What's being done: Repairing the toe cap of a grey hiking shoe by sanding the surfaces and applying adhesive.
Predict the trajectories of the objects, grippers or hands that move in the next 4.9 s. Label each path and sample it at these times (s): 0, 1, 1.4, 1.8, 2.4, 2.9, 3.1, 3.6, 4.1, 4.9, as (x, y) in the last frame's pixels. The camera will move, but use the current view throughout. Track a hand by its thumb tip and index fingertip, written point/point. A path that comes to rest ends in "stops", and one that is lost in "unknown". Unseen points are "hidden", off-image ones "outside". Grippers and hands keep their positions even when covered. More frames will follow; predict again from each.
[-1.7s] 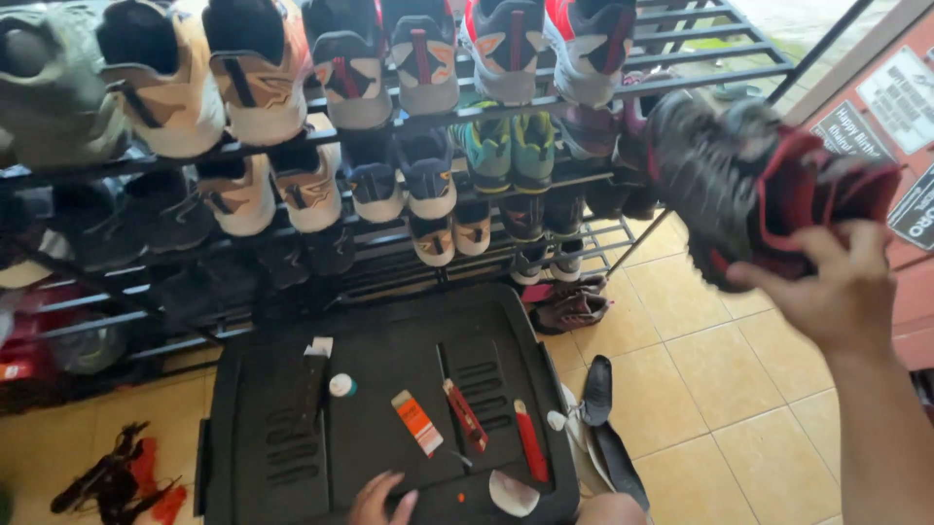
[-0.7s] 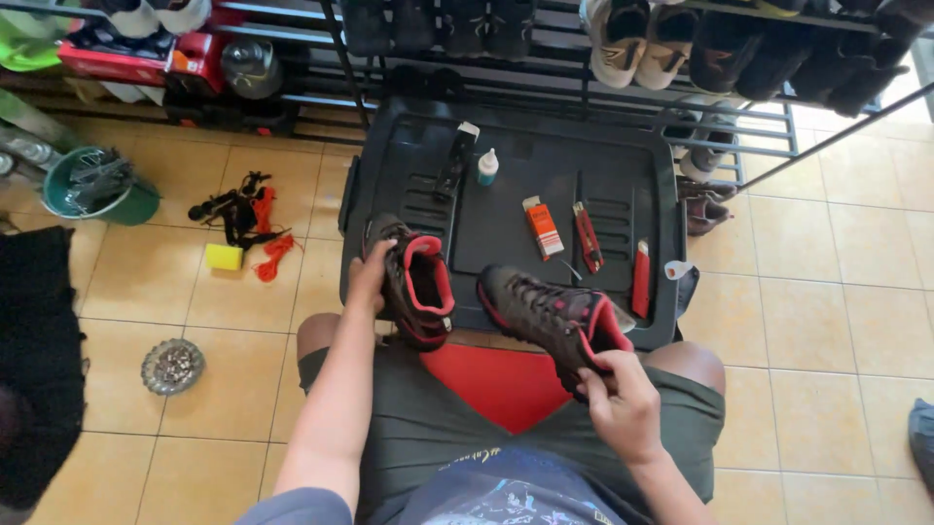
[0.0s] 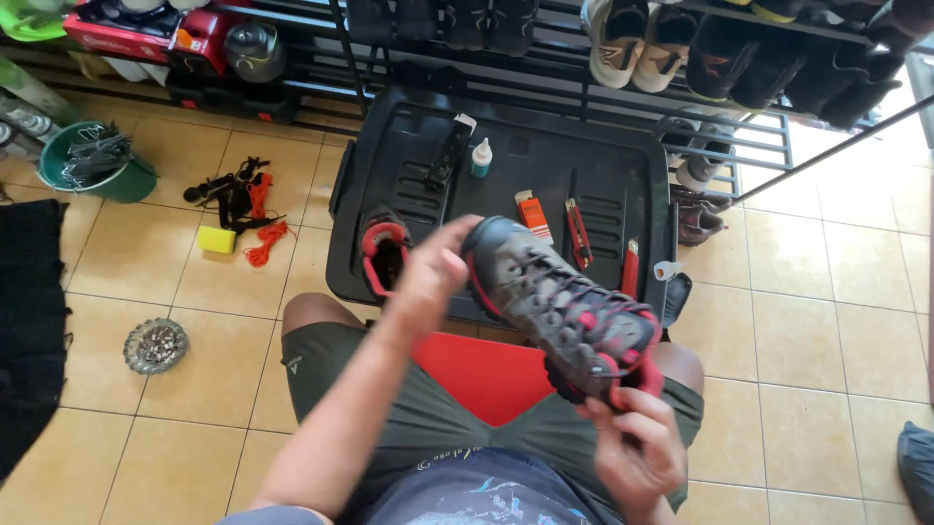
grey hiking shoe with red lining: (562, 309) (495, 419) (499, 420) (522, 457) (519, 460) (519, 438) (575, 366) (582, 377) (572, 380) (576, 373)
left hand: (464, 245)/(470, 220) (564, 374)/(568, 350) (573, 377)/(567, 351) (624, 425)/(584, 394) (625, 426)/(580, 396) (620, 391)/(591, 363) (610, 295)/(563, 291) (566, 304)/(563, 284) (550, 297)/(547, 294) (573, 299)/(560, 290)
right hand: (590, 405)/(615, 425) (601, 357)/(597, 347) (606, 362)/(600, 351) (633, 390)/(628, 379) (635, 389)/(630, 387) (634, 361)/(621, 347) (628, 344)/(606, 289) (590, 362)/(572, 307) (578, 367)/(559, 309) (590, 362)/(567, 309)

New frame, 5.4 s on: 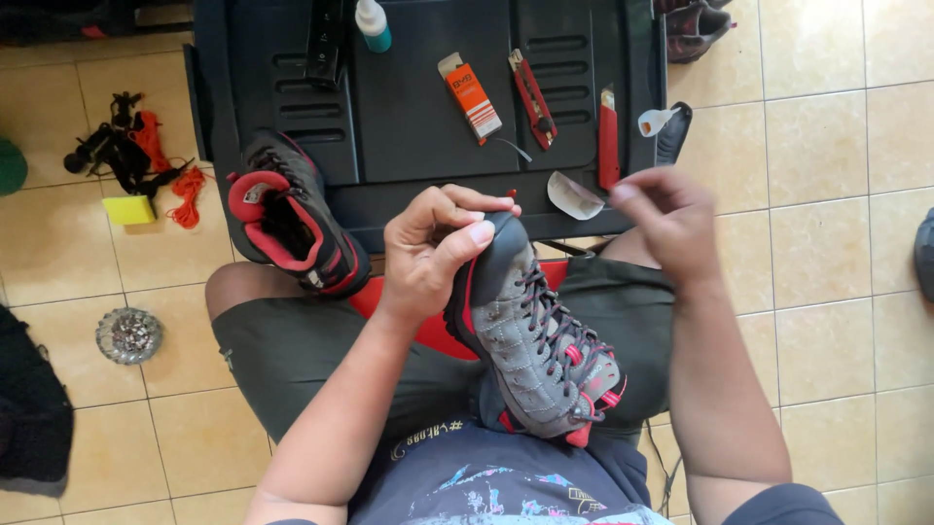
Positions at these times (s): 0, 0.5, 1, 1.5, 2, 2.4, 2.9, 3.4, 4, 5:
grey hiking shoe with red lining: (531, 332) (514, 335) (507, 345) (525, 334) (531, 345) (528, 353) (534, 357) stops
small piece of sandpaper: (575, 195) (556, 187) (563, 174) (662, 248) (607, 259) (560, 262) (553, 265) (559, 279) (573, 269) (526, 284)
left hand: (493, 227)/(484, 227) (479, 233)/(472, 232) (475, 218)/(511, 218) (555, 237)/(552, 224) (551, 237)/(547, 230) (565, 234)/(541, 251) (568, 236)/(553, 251) (584, 247)/(572, 259) (564, 245)/(562, 254) (563, 241)/(563, 246)
right hand: (616, 185)/(623, 177) (559, 214)/(565, 180) (572, 187)/(577, 178) (640, 237)/(650, 216) (598, 259)/(603, 250) (576, 258)/(571, 253) (581, 258)/(562, 253) (585, 279)/(571, 269) (604, 262)/(584, 255) (560, 286)/(544, 265)

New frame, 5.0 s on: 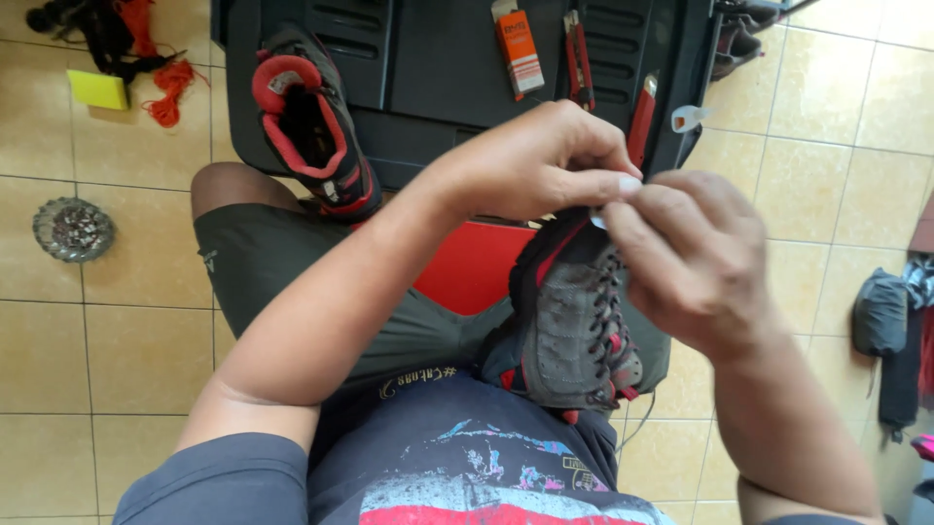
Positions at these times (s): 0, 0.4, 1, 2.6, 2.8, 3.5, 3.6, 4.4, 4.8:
grey hiking shoe with red lining: (569, 312) (570, 298) (567, 284) (560, 301) (545, 284) (567, 307) (565, 308) (573, 313) (577, 315)
small piece of sandpaper: (600, 220) (762, 203) hidden (600, 195) (603, 200) (618, 222) (610, 224) (597, 231) (605, 234)
left hand: (631, 191)/(624, 199) (610, 165)/(605, 189) (582, 151)/(598, 153) (595, 173)/(602, 171) (552, 152)/(562, 154) (596, 178)/(616, 178) (596, 178)/(616, 178) (617, 188)/(631, 189) (622, 191)/(632, 193)
right hand: (641, 225)/(615, 208) (746, 189)/(747, 188) (581, 170)/(586, 153) (601, 216)/(603, 218) (876, 164)/(848, 199) (645, 228)/(620, 216) (638, 229)/(615, 221) (644, 237)/(611, 230) (647, 238)/(614, 232)

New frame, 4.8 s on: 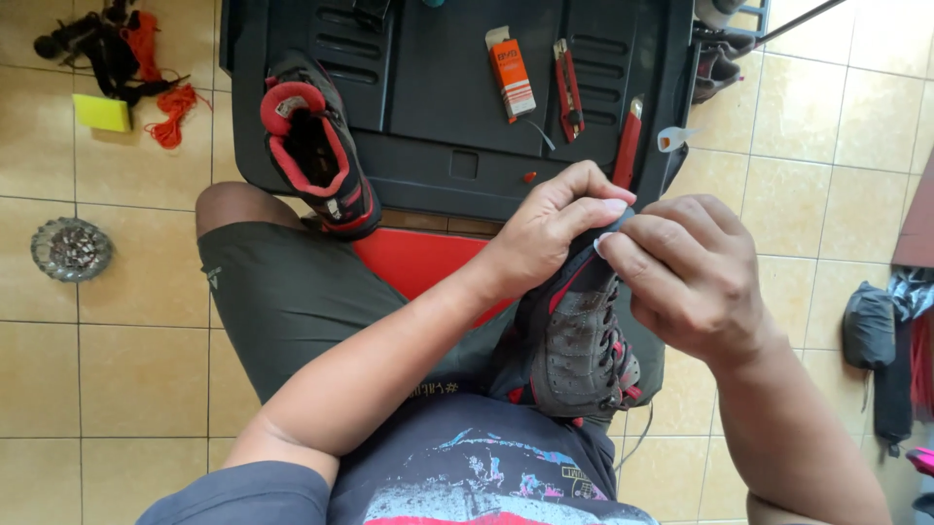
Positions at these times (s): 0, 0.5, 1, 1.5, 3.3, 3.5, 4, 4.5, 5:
grey hiking shoe with red lining: (576, 324) (576, 317) (562, 302) (569, 301) (548, 283) (549, 285) (570, 281) (582, 281) (572, 268)
small piece of sandpaper: (601, 245) (614, 244) (735, 234) (668, 263) (731, 181) (606, 201) (582, 193) stops
small translucent glue bottle with nozzle: (673, 139) (673, 139) (673, 139) (673, 139) (673, 139) (673, 139) (673, 139) (679, 140) (697, 136)
left hand: (616, 205)/(626, 208) (614, 206)/(625, 206) (568, 179)/(579, 181) (584, 207)/(583, 182) (535, 171)/(541, 174) (542, 171)/(545, 180) (558, 179)/(564, 169) (575, 185)/(583, 182) (561, 173)/(578, 176)
right hand: (641, 249)/(610, 243) (665, 241)/(626, 241) (717, 223)/(721, 221) (664, 249)/(667, 229) (724, 215)/(719, 176) (623, 204)/(612, 183) (660, 178)/(676, 178) (653, 147)/(689, 141) (688, 134)/(700, 144)

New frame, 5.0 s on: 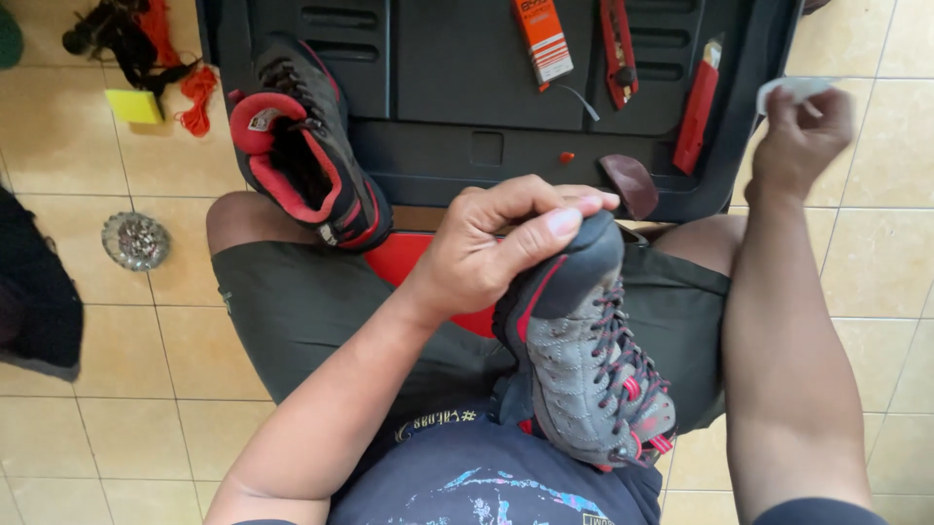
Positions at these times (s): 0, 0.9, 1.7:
grey hiking shoe with red lining: (584, 350) (552, 356) (547, 360)
small translucent glue bottle with nozzle: (791, 93) (737, 282) (709, 264)
left hand: (571, 221)/(597, 218) (574, 235)/(598, 229) (578, 257)/(579, 248)
right hand: (778, 88)/(794, 101) (754, 315)/(759, 246) (726, 278)/(733, 223)

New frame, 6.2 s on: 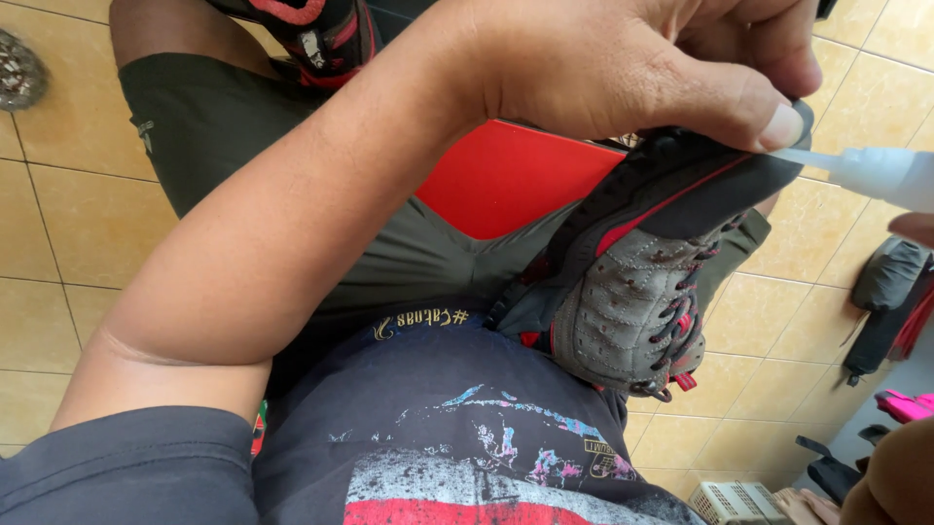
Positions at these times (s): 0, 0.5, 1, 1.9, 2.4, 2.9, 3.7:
grey hiking shoe with red lining: (642, 262) (648, 260) (662, 253) (658, 254) (685, 263) (710, 254) (768, 262)
small translucent glue bottle with nozzle: hidden hidden (915, 198) (913, 184) outside outside outside
left hand: (774, 130)/(797, 101) (764, 122)/(786, 96) (760, 123)/(784, 91) (753, 129)/(779, 88) (795, 128)/(793, 101) (805, 120)/(805, 77) (817, 130)/(802, 110)

